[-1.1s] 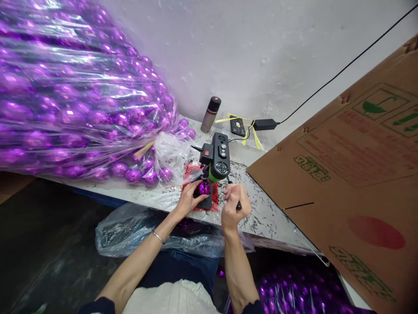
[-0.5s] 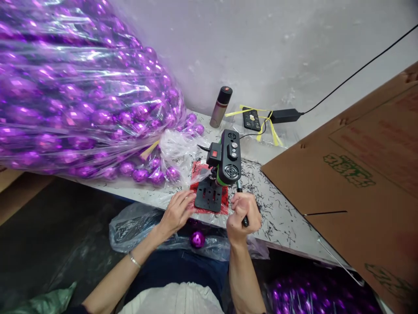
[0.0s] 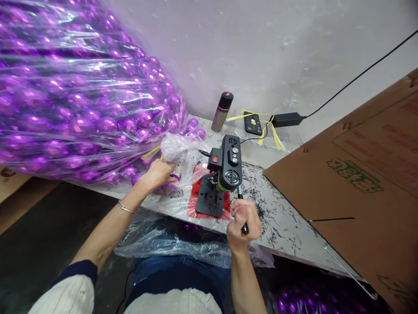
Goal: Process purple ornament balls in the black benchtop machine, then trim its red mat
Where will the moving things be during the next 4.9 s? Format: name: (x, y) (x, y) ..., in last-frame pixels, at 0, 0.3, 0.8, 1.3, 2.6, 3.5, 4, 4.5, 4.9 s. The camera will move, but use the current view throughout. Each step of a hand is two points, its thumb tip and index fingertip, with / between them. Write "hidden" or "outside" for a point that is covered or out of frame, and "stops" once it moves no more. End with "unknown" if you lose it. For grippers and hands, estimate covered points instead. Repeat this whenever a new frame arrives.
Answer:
purple ornament ball: (174, 178) (177, 176) (194, 187) (211, 193) stops
black machine lever: (243, 220) (243, 221) (245, 221) (246, 221) (236, 223) (251, 217) (248, 219) (240, 222) (233, 221)
left hand: (175, 181)/(173, 174) (179, 182)/(178, 171) (191, 187)/(193, 177) (213, 201)/(209, 186) (218, 203)/(212, 187) stops
right hand: (241, 208)/(232, 218) (240, 208)/(232, 219) (242, 206)/(233, 218) (242, 208)/(233, 218) (235, 219)/(224, 221) (248, 203)/(236, 216) (247, 203)/(235, 216) (237, 212)/(228, 219) (232, 217)/(224, 220)

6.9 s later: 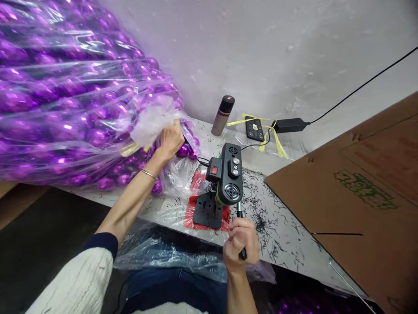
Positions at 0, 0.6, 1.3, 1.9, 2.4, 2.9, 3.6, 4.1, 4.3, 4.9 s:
purple ornament ball: hidden hidden (185, 198) (200, 201) (211, 205) stops
black machine lever: (241, 243) (241, 241) (244, 241) (249, 241) (254, 238) (251, 240) (236, 241) (234, 240) (233, 240) (250, 237)
large clear bag of purple balls: (84, 105) (101, 118) stops
right hand: (240, 230)/(228, 238) (237, 230)/(227, 238) (240, 226)/(231, 237) (246, 223)/(235, 236) (249, 220)/(239, 233) (247, 223)/(236, 236) (234, 236)/(224, 237) (234, 236)/(223, 236) (233, 236)/(223, 235) (245, 224)/(233, 234)

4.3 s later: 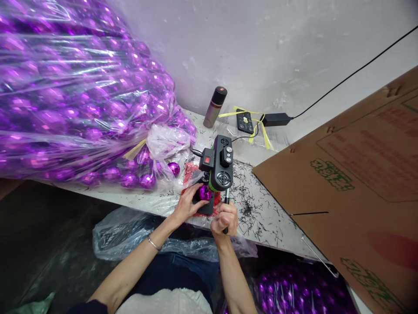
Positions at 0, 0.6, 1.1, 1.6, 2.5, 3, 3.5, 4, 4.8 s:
purple ornament ball: (205, 193) (205, 191) (203, 194) (205, 192) (205, 193) (198, 208) (187, 235) (187, 235) (179, 225)
black machine lever: (225, 222) (240, 217) (240, 219) (236, 219) (224, 220) (238, 219) (234, 219) stops
left hand: (207, 201)/(204, 185) (207, 201)/(204, 184) (205, 202)/(202, 187) (207, 201)/(203, 184) (206, 200)/(203, 184) (200, 217)/(196, 197) (188, 249)/(185, 226) (188, 248)/(186, 226) (177, 228)/(178, 218)
right hand: (225, 218)/(215, 219) (237, 206)/(225, 216) (237, 205)/(227, 216) (232, 209)/(223, 218) (223, 217)/(215, 219) (235, 206)/(227, 216) (232, 210)/(223, 219) stops

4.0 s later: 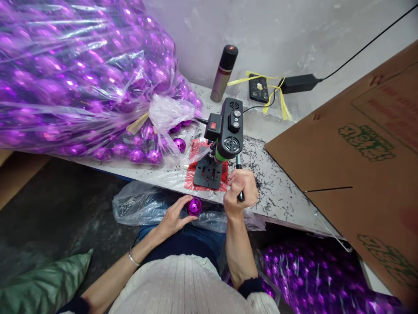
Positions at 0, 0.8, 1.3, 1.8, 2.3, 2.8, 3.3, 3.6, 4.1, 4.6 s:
purple ornament ball: (194, 207) (186, 196) (183, 184) (183, 186) hidden hidden hidden hidden hidden hidden
purple ornament ball: (179, 145) (179, 145) (179, 145) (179, 145) (179, 145) (180, 148) (193, 164) (201, 167) (211, 169) (211, 169)
black machine lever: (240, 187) (239, 187) (239, 187) (239, 188) (238, 189) (237, 188) (239, 189) (240, 189) (240, 189) (233, 191)
left hand: (195, 217)/(193, 198) (183, 198)/(185, 191) (173, 178)/(190, 182) (173, 181)/(191, 186) (191, 202)/(194, 193) (187, 147)/(179, 145) (190, 161)/(190, 155) (204, 170)/(198, 159) (214, 175)/(210, 160) (215, 176)/(210, 160)
right hand: (238, 177)/(229, 186) (236, 177)/(228, 187) (235, 177)/(227, 186) (234, 178)/(226, 187) (235, 179)/(225, 188) (234, 179)/(225, 187) (235, 178)/(227, 186) (236, 179)/(227, 186) (236, 180)/(226, 185) (232, 187)/(222, 189)

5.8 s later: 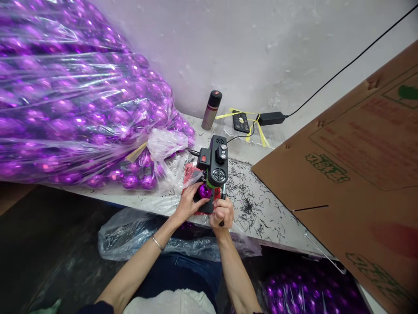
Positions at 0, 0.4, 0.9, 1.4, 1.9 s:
purple ornament ball: (205, 191) (205, 191) (191, 232) hidden hidden
black machine lever: (222, 214) (238, 207) (234, 209) stops
left hand: (208, 198)/(204, 183) (208, 199)/(204, 183) (191, 240)/(192, 218) (182, 204)/(188, 201) (199, 161)/(204, 155)
right hand: (221, 213)/(213, 214) (232, 197)/(224, 207) (223, 200)/(225, 194) (243, 210)/(240, 202) (256, 223)/(252, 218)

